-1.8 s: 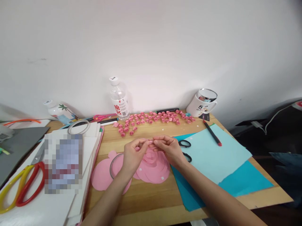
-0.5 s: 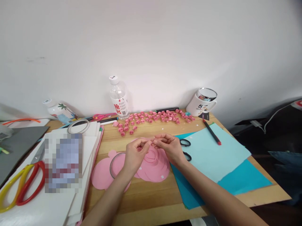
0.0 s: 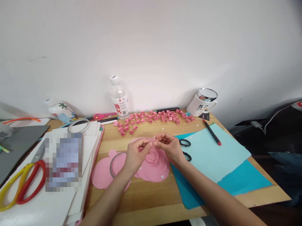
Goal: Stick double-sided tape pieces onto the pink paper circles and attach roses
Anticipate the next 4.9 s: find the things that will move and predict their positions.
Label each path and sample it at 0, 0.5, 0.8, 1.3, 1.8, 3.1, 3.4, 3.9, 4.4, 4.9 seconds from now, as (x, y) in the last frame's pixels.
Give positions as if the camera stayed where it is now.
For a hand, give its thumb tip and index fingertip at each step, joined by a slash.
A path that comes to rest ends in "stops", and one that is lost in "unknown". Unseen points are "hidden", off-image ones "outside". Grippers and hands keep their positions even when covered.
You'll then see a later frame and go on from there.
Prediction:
left hand: (152, 144)/(153, 149) (150, 142)/(151, 145) (150, 142)/(150, 144) (151, 142)/(152, 147) (153, 143)/(152, 154) (153, 144)/(151, 154) (151, 143)/(151, 151) (152, 144)/(155, 148) (152, 142)/(154, 142) (151, 142)/(153, 143)
right hand: (154, 144)/(156, 139) (155, 142)/(155, 138) (155, 141)/(154, 138) (154, 143)/(156, 139) (152, 150)/(158, 144) (153, 148)/(155, 146) (153, 147)/(151, 145) (155, 143)/(153, 142) (156, 141)/(157, 143) (155, 141)/(155, 134)

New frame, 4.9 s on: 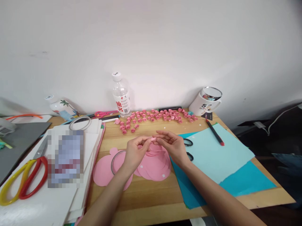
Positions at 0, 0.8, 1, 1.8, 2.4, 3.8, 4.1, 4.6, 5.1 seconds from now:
right hand: (157, 139)/(157, 133) (156, 140)/(156, 139) (156, 141)/(155, 138) (157, 141)/(159, 139) (158, 139)/(158, 136) (158, 139)/(160, 137) (159, 138)/(158, 135) (158, 138)/(160, 137) (160, 136)/(159, 134)

